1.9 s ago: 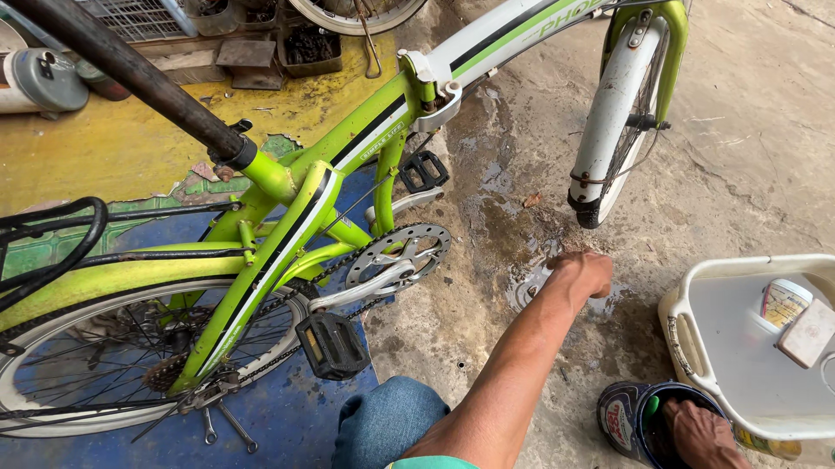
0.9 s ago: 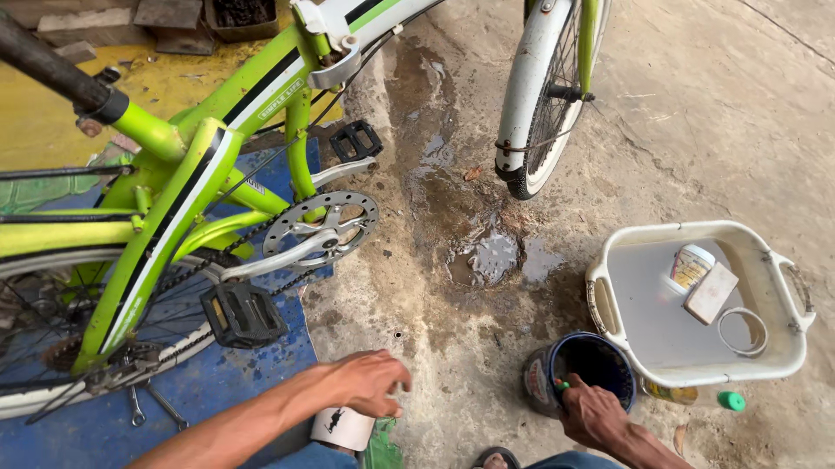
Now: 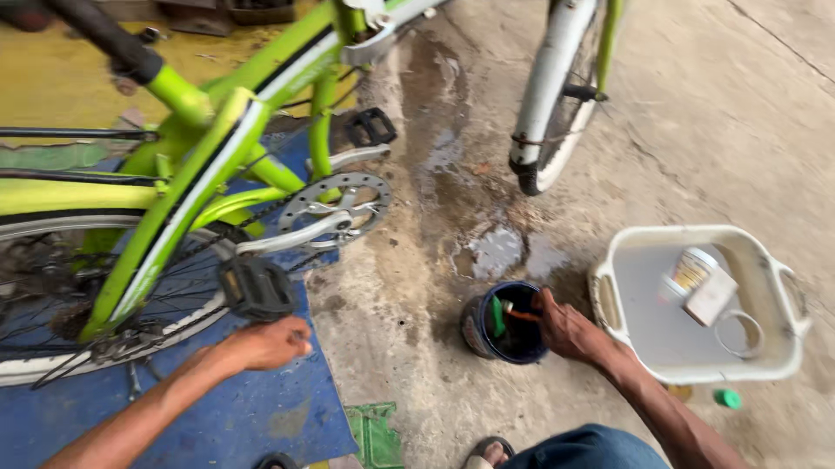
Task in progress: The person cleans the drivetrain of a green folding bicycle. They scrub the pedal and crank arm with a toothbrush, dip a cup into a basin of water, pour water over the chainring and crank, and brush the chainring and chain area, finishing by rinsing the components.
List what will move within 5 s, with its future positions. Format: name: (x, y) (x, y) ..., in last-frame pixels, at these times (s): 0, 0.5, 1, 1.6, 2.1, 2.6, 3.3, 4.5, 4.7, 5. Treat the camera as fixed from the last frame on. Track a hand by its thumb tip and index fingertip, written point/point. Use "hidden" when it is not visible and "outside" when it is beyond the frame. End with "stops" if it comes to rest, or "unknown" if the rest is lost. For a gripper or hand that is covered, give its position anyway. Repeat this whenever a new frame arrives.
orange toothbrush: (522, 314) (547, 312) (326, 294) (303, 267) (317, 305) (309, 286) (310, 312) (293, 286) (310, 303) (324, 314)
black bicycle pedal with silver crank: (258, 288) (258, 288) (253, 305) (247, 288) (252, 297) (249, 303) (249, 308) (263, 315) (264, 317) (274, 319)
dark blue paint can: (505, 323) (520, 337) stops
left hand: (310, 353)/(308, 342) (295, 304)/(322, 294) (227, 285)/(279, 276) (242, 281)/(273, 272) (248, 294)/(273, 286) (244, 299)/(280, 284) (231, 309)/(281, 282) (257, 307)/(294, 299) (259, 307)/(292, 303) (269, 310)/(296, 306)
right hand: (538, 328)/(536, 311) (565, 305)/(572, 320) (362, 295)/(354, 291) (345, 266)/(334, 266) (348, 295)/(338, 293) (326, 280)/(326, 295) (337, 318)/(333, 315) (330, 267)/(291, 268) (344, 279)/(315, 281) (348, 299)/(354, 305)

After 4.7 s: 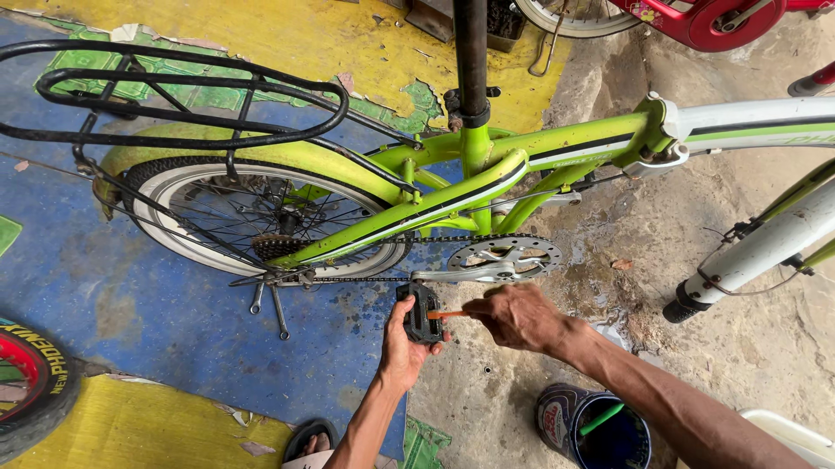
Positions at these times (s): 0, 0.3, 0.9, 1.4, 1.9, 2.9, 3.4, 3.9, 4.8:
orange toothbrush: (447, 314) (449, 327) (466, 327) (497, 348) (493, 358) (506, 362) (508, 343) (503, 361) (503, 340)
black bicycle pedal with silver crank: (420, 313) (422, 316) (441, 332) (474, 344) (476, 345) (477, 343) stops
left hand: (409, 298)/(430, 304) (412, 302)/(429, 307) (434, 318)/(451, 326) (477, 334)/(482, 337) (480, 339)/(484, 340) (470, 331)/(483, 336) stops
right hand: (485, 309)/(459, 297) (476, 326)/(477, 332) (491, 344)/(490, 335) (522, 364)/(519, 365) (513, 370)/(502, 379) (521, 377)/(511, 358) (528, 360)/(515, 343) (520, 369)/(505, 372) (513, 350)/(506, 334)

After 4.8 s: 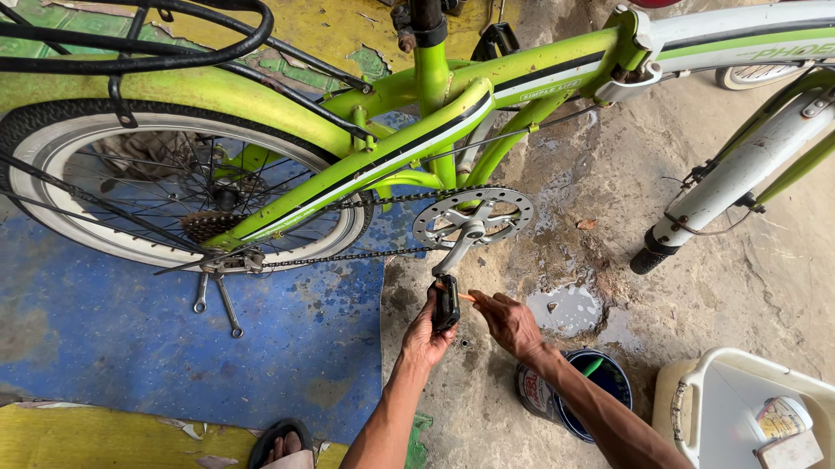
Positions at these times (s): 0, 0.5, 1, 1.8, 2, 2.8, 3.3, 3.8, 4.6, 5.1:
orange toothbrush: (466, 297) (466, 299) (480, 325) (475, 318) (477, 323) (478, 325) (473, 317) (472, 313) (483, 307) (591, 376)
right hand: (477, 306)/(469, 291) (476, 307)/(472, 293) (485, 320)/(483, 346) (483, 320)/(486, 336) (484, 321)/(484, 344) (488, 321)/(490, 345) (482, 324)/(479, 319) (481, 323)/(482, 314) (497, 305)/(502, 326) (620, 383)/(613, 390)

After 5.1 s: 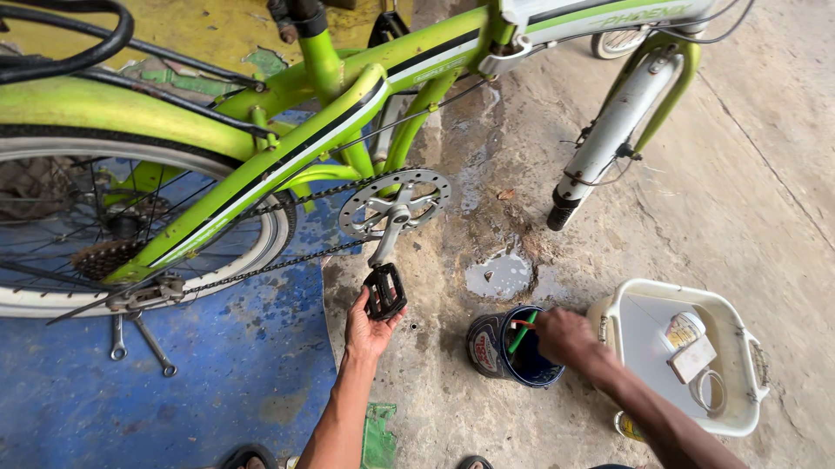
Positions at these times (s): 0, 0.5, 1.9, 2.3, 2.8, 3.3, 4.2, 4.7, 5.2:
orange toothbrush: (526, 324) (531, 327) (407, 284) (412, 303) (403, 285) (412, 297) (412, 302) (412, 263) (407, 280)
left hand: (363, 280)/(379, 279) (366, 287)/(365, 285) (370, 267)/(389, 276) stops
right hand: (550, 324)/(545, 332) (547, 327)/(552, 338) (427, 286)/(434, 283) (426, 307)/(444, 314) (411, 277)/(416, 300) (429, 290)/(418, 284) (438, 304)/(434, 305) (425, 269)/(429, 288) (410, 281)/(421, 296)

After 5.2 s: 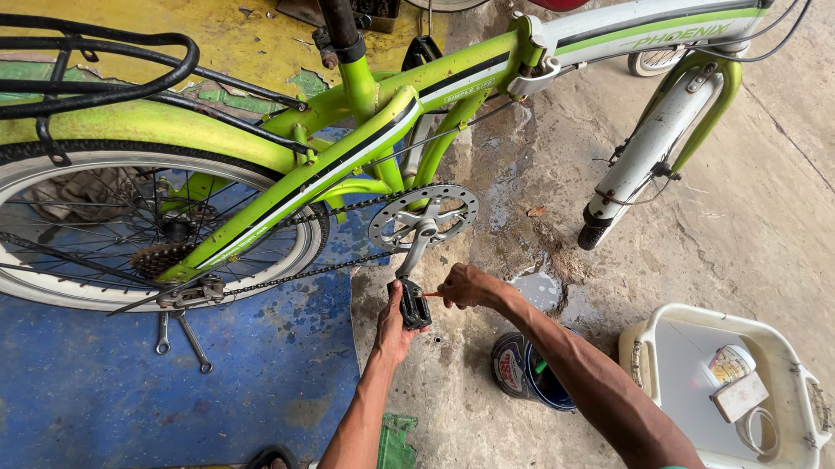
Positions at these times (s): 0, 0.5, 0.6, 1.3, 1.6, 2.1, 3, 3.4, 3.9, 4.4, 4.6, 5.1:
orange toothbrush: (432, 294) (435, 309) (429, 294) (434, 314) (434, 299) (440, 311) (571, 378) (581, 379) stops
clear plastic cup: (759, 431) (759, 431) (759, 431) (759, 431) (759, 431) (759, 431) (759, 431) (759, 431) (760, 436) (748, 421) (740, 422) (755, 397)
left hand: (396, 278)/(417, 287) (395, 280)/(412, 285) (395, 280)/(416, 285) (394, 280)/(416, 289) (392, 284)/(415, 288) (392, 283)/(413, 286) (398, 281)/(407, 291) (390, 284)/(399, 291) (418, 285)/(388, 287) (427, 294)/(390, 288) (425, 296)/(390, 287) (423, 300)/(393, 284)
right hand: (434, 295)/(445, 311) (444, 305)/(460, 312) (439, 290)/(443, 291) (447, 312)/(460, 319) (439, 295)/(445, 317) (454, 310)/(466, 317) (595, 376)/(594, 362) (712, 403)/(735, 413) (716, 406)/(732, 413) (710, 397)/(738, 416) (710, 403)/(727, 423) (739, 401)/(751, 410)

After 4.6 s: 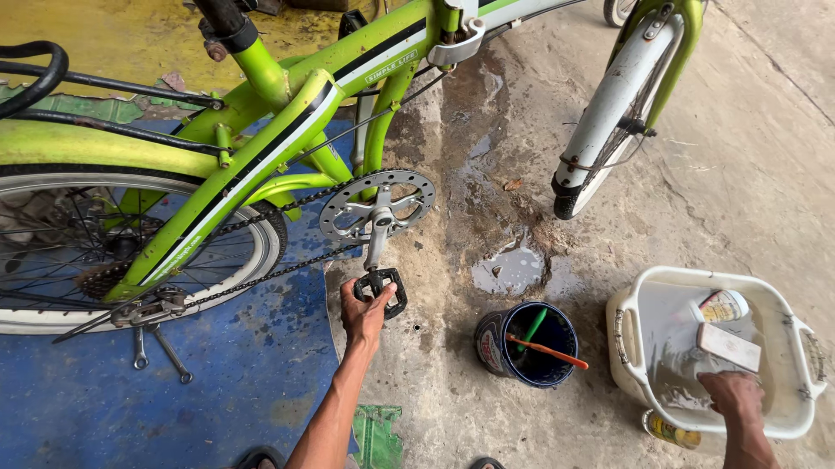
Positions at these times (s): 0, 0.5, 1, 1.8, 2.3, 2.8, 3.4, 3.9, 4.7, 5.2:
clear plastic cup: (728, 380) (738, 356) (558, 313) (394, 322) (405, 331) (416, 329) (425, 315) (402, 281) (399, 316) (417, 327)
left hand: (394, 286)/(360, 279) (393, 290)/(363, 276) (390, 286)/(372, 282) (353, 285)/(367, 283) (359, 280)/(374, 285) (381, 288)/(378, 286) (394, 294)/(388, 291) (362, 281)/(377, 289) (375, 294)/(372, 290) (354, 283)/(381, 279)
right hand: (695, 365)/(713, 383) (719, 362)/(733, 370) (576, 348)/(576, 339) (403, 341)/(407, 331) (412, 342)/(416, 332) (429, 342)/(433, 337) (435, 329)/(439, 319) (427, 291)/(421, 286) (418, 330)/(414, 319) (424, 347)/(421, 327)

